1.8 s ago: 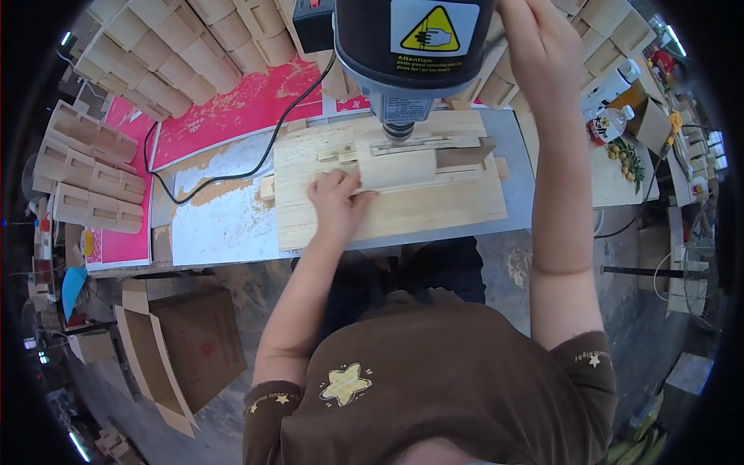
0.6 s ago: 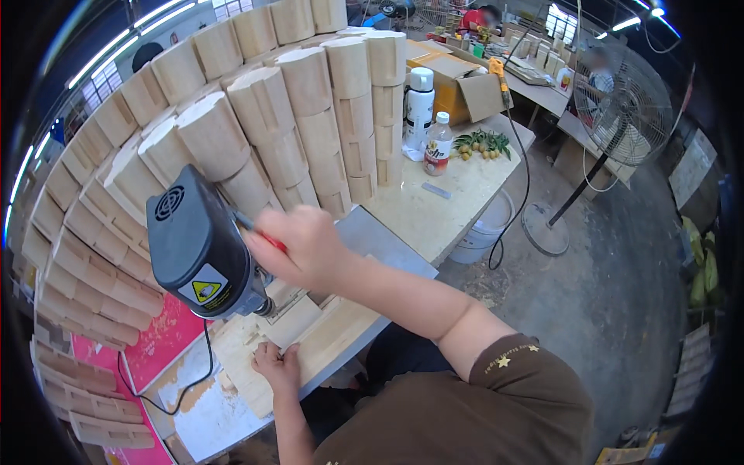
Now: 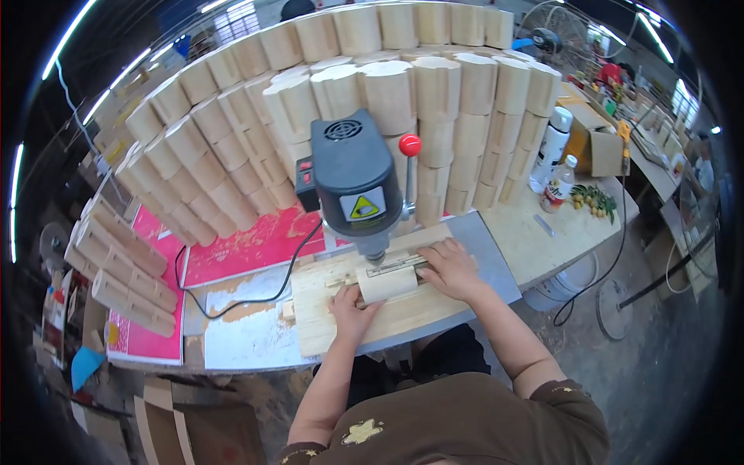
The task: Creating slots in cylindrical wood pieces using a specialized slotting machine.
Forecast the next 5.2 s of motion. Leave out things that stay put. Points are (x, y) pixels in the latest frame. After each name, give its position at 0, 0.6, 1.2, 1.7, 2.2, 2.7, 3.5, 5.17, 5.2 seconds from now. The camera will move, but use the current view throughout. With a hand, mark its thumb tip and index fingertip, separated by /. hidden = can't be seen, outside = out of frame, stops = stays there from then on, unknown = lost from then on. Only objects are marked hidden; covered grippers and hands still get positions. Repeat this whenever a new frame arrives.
slotted wooden cylinder: (387, 280) (327, 332) (373, 313) (398, 293) (374, 283) (372, 286) (374, 286) (396, 273) (395, 273)
wooden holding jig: (425, 266) (394, 308) (413, 299) (435, 275) (410, 269) (414, 271) (414, 271) (414, 271) (426, 265)
drill press lever with red knob: (409, 166) (409, 166) hidden hidden hidden (421, 184) (425, 198) (430, 133) (430, 133)
left hand: (380, 302)/(367, 291) (303, 328)/(306, 342) (348, 314)/(350, 325) (392, 332)/(372, 305) (363, 314)/(350, 293) (364, 314)/(351, 292) (367, 313)/(355, 291) (389, 299)/(373, 285) (388, 300)/(373, 286)
right hand: (421, 270)/(421, 247) (417, 297)/(417, 277) (419, 298)/(415, 276) (449, 276)/(434, 248) (435, 248)/(426, 222) (427, 154)/(425, 151) (430, 180)/(432, 180) (433, 222)/(428, 205) (430, 246)/(425, 227)

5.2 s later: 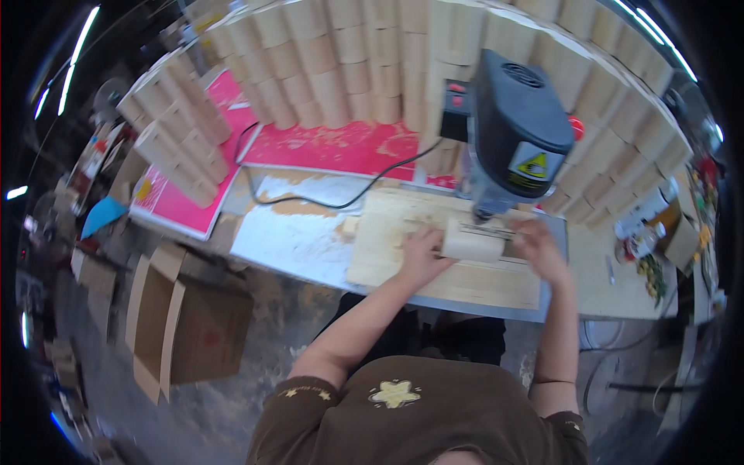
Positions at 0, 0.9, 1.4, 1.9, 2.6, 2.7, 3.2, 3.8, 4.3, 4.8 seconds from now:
slotted wooden cylinder: (473, 238) (428, 260) (370, 259) (380, 274) (431, 269) (449, 269) (470, 244) (450, 238) (446, 236) (460, 232)
wooden holding jig: (514, 248) (486, 273) (479, 281) (458, 308) (482, 279) (491, 278) (512, 253) (508, 248) stops
drill press lever with red knob: (574, 129) hidden hidden hidden hidden hidden hidden hidden (565, 198) (549, 213)
left hand: (454, 261)/(447, 240) (412, 284)/(395, 247) (351, 271)/(338, 232) (361, 256)/(352, 238) (416, 259)/(405, 240) (429, 270)/(418, 247) (441, 282)/(436, 243) (422, 264)/(420, 235) (418, 261)/(417, 234) (435, 260)/(434, 231)
right hand: (522, 232)/(525, 211) (501, 271)/(509, 255) (508, 280)/(515, 266) (491, 310)/(491, 295) (495, 282)/(496, 259) (493, 279)/(496, 254) (507, 259)/(524, 234) (566, 184)/(580, 163) (568, 194)/(567, 194) (532, 242)/(529, 232)

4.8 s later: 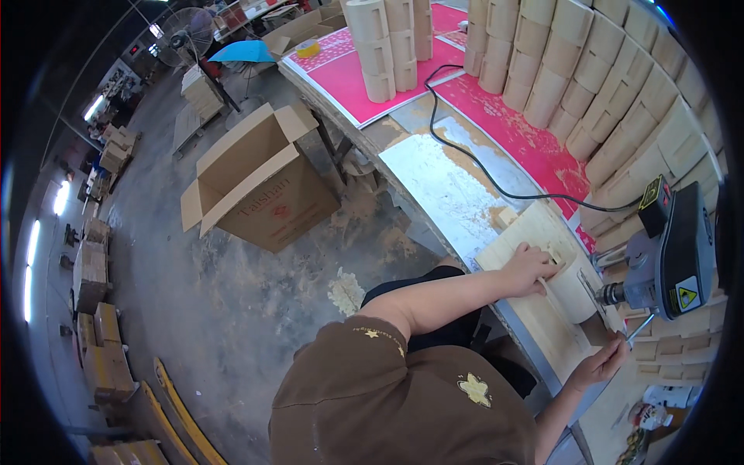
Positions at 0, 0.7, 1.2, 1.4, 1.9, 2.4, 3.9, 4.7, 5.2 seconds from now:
slotted wooden cylinder: (575, 289) (583, 307) (577, 304) (576, 302) (579, 299) (548, 276) outside outside outside
wooden holding jig: (600, 328) (600, 328) (600, 328) (600, 328) (600, 328) (571, 339) hidden hidden hidden
left hand: (541, 295)/(560, 272) (547, 307)/(555, 291) (545, 304)/(564, 285) (544, 302)/(562, 283) (556, 304)/(564, 282) (527, 270)/(542, 251) outside outside outside
right hand: (617, 343)/(619, 333) (707, 285)/(705, 276) (622, 344)/(621, 341) (612, 336)/(612, 335) (711, 259)/(701, 259) (586, 363)/(595, 351) (538, 369)/(540, 355) (425, 178)/(429, 176) (386, 112)/(395, 107)

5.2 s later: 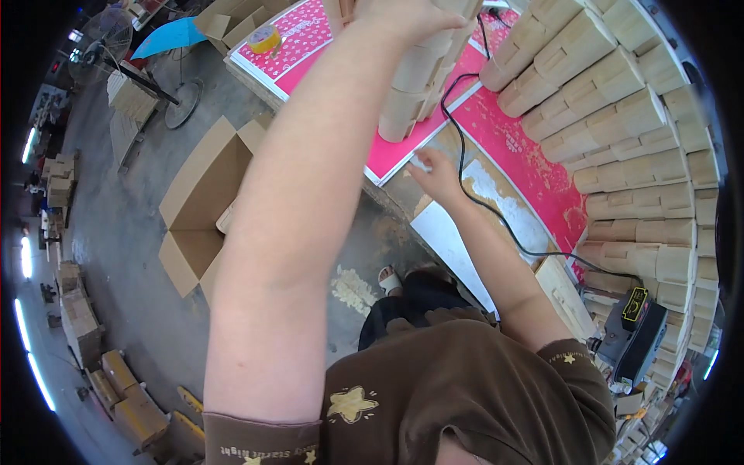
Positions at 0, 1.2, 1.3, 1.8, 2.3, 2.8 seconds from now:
slotted wooden cylinder: (436, 23) (427, 0) (408, 1) outside outside outside
stack of wooden cylinders: (407, 93) (409, 110) (401, 114) (313, 46) (305, 16) (310, 2)
left hand: (456, 20)/outside (449, 37)/outside (433, 41)/outside outside outside outside
right hand: (406, 170)/(413, 157) (377, 127)/(417, 119) (368, 129)/(408, 117) (309, 90)/(341, 75) (301, 56)/(330, 44) (328, 107)/(344, 90)

